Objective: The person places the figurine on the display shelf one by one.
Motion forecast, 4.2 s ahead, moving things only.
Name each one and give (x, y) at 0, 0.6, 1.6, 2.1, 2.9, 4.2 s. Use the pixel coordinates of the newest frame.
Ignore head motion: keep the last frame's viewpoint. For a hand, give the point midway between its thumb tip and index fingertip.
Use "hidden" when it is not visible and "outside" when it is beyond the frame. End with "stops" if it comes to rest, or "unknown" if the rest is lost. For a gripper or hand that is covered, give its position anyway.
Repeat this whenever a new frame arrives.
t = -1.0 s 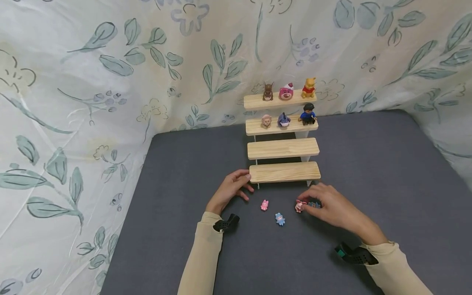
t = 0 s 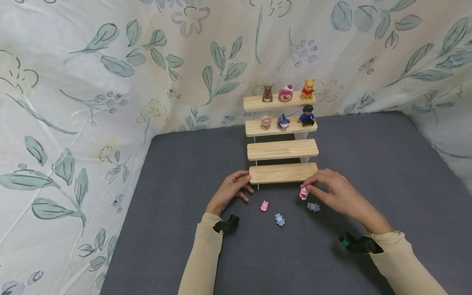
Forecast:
pink Piglet figurine: (304, 193) (306, 167) (311, 140) stops
right hand: (308, 189) (312, 162) (317, 134) (316, 134) (315, 137) (314, 140)

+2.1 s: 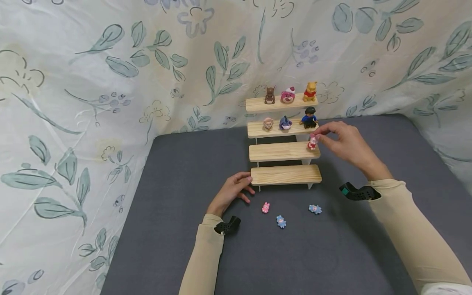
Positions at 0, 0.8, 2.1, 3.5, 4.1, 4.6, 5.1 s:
right hand: (318, 137) (317, 139) (316, 142) (306, 178) (307, 189) (310, 196) (311, 201)

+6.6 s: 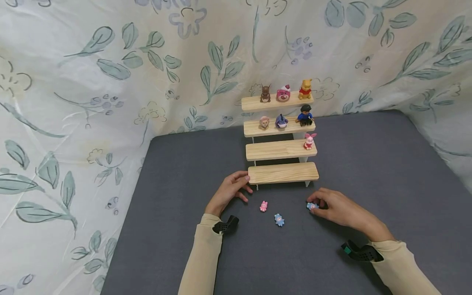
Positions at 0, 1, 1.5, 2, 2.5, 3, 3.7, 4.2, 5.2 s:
small blue figurine: (312, 206) (313, 205) (322, 219) (321, 218) (318, 202) (314, 194) (306, 183) (301, 178) (294, 152)
right hand: (310, 207) (311, 208) (314, 203) (317, 222) (317, 206) (311, 196) (306, 185) (302, 176) (295, 151)

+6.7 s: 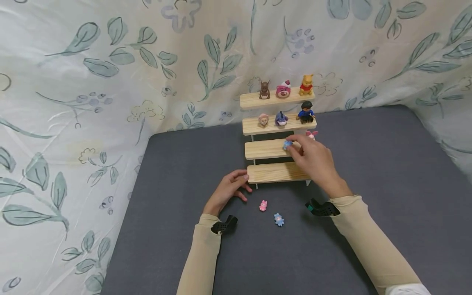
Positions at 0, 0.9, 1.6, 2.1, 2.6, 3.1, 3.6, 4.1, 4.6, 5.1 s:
small pink figurine: (263, 206) (263, 206) (263, 206) (263, 206) (263, 206) (263, 206) (262, 206) (262, 207) (257, 207) (252, 199)
right hand: (289, 145) (289, 143) (278, 158) (264, 179) (256, 195) (257, 205) (260, 207) (261, 209) (258, 210) (252, 202)

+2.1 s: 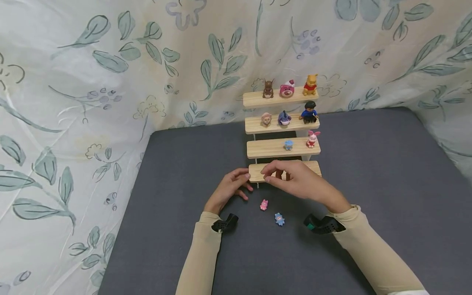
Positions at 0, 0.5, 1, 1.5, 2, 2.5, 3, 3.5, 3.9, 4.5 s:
small pink figurine: (264, 205) (264, 205) (264, 205) (263, 205) (263, 206) (258, 206) (253, 198) (256, 188) (267, 171) (272, 156)
right hand: (266, 179) (257, 194) (258, 204) (261, 207) (262, 208) (259, 210) (253, 201) (255, 190) (267, 175) (270, 155)

